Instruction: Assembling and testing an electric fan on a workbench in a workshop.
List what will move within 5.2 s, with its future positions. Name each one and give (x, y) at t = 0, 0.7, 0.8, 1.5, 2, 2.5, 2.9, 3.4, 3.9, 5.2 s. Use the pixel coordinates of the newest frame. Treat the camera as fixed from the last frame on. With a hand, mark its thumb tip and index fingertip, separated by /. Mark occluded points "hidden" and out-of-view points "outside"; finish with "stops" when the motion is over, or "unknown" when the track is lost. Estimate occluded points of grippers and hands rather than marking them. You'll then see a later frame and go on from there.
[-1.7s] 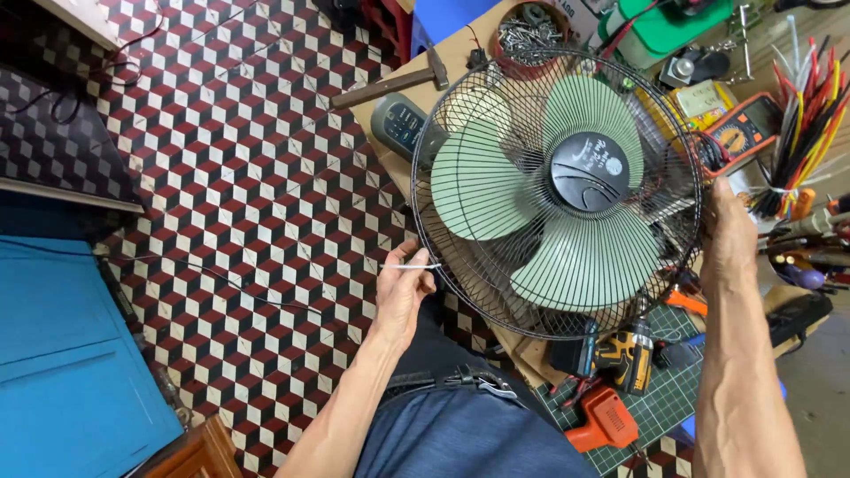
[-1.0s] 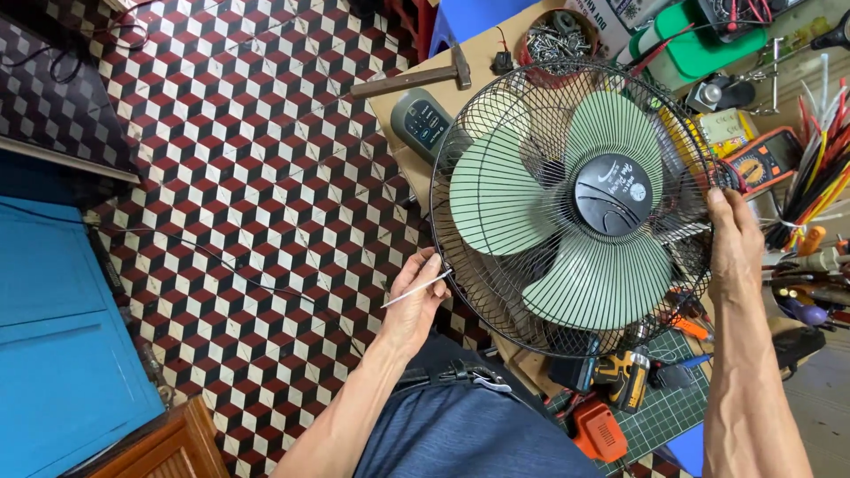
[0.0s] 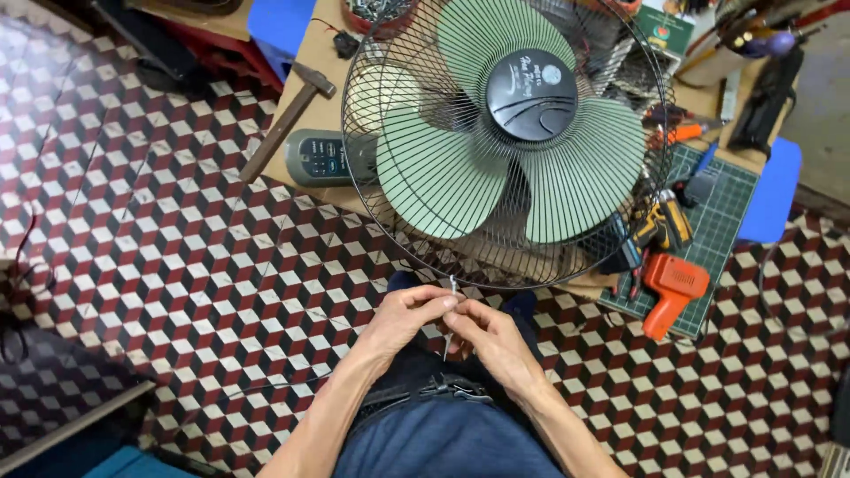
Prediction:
electric fan with green blades and black grille: (507, 137) (507, 137) (507, 137) (507, 137) (507, 137) (510, 132) (506, 124) (500, 129) (498, 123) (489, 150)
white zip tie: (450, 316) (438, 318) (437, 319) (440, 325) (450, 337) (435, 320) hidden hidden hidden hidden
left hand: (448, 298)/(455, 299) (449, 285)/(460, 289) (450, 284)/(460, 287) (453, 289)/(463, 289) (373, 239)/(383, 238) (449, 287)/(448, 279) (445, 281)/(442, 271) (436, 284)/(439, 274) (435, 283)/(437, 274) (407, 10)/(399, 15)
right hand: (452, 312)/(441, 322) (438, 313)/(441, 338) (436, 316)/(436, 337) (436, 325)/(442, 349) (690, 277)/(669, 269) (679, 161)/(659, 149) (665, 169)/(659, 145) (654, 176)/(655, 148) (651, 171)/(648, 149) (663, 162)/(656, 166)

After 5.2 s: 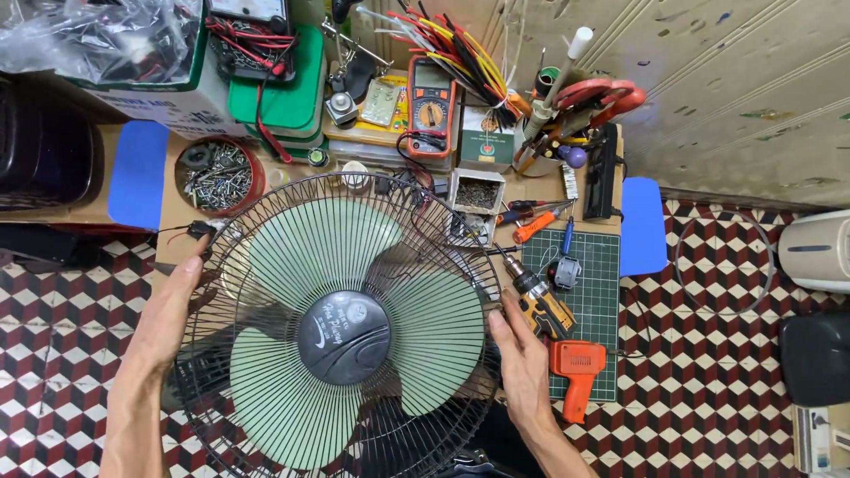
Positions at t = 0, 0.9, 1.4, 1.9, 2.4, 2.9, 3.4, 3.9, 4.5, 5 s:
bundle of white zip ties: hidden (489, 293) (489, 293) (492, 288) (556, 269) (543, 297) (530, 274) (524, 297) hidden hidden
white zip tie: hidden hidden hidden hidden hidden hidden hidden (662, 329) (536, 356) (495, 370)
left hand: (194, 260)/(203, 240) (152, 272)/(153, 253) (318, 337)/(291, 311) (534, 417)/(541, 388) (599, 367)/(572, 335) (583, 320)/(593, 326) (570, 302)/(574, 299) (572, 307)/(571, 313) (545, 379)/(548, 357) (511, 399)/(513, 373)
right hand: (496, 317)/(505, 296) (589, 252)/(589, 239) (594, 296)/(575, 293) (497, 300)/(499, 288) (572, 313)/(573, 303) (603, 356)/(593, 337) (597, 342)/(600, 327) (723, 370)/(718, 353) (592, 364)/(576, 344) (562, 351)/(545, 341)

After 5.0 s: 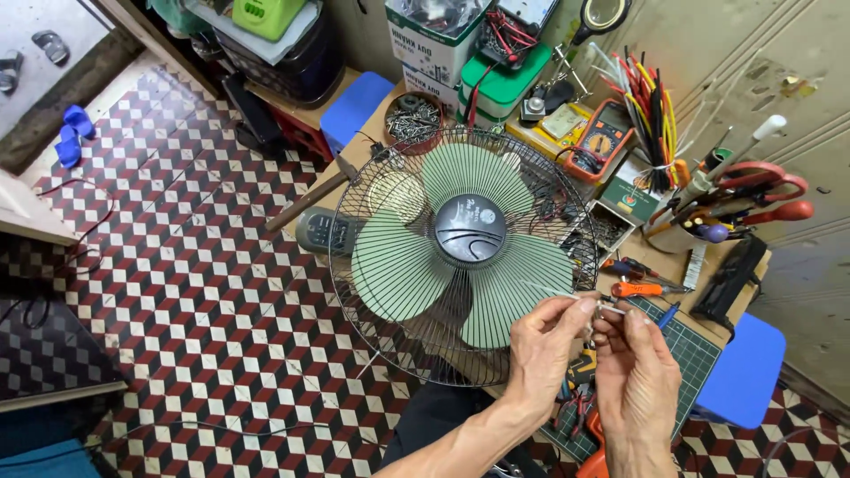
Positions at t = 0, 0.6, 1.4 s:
white zip tie: (578, 299) (672, 275) (663, 254)
left hand: (587, 306)/(594, 301) (391, 132)/(387, 131) (565, 172)/(566, 158)
right hand: (640, 320)/(629, 309) (723, 294)/(715, 287) (707, 256)/(688, 246)

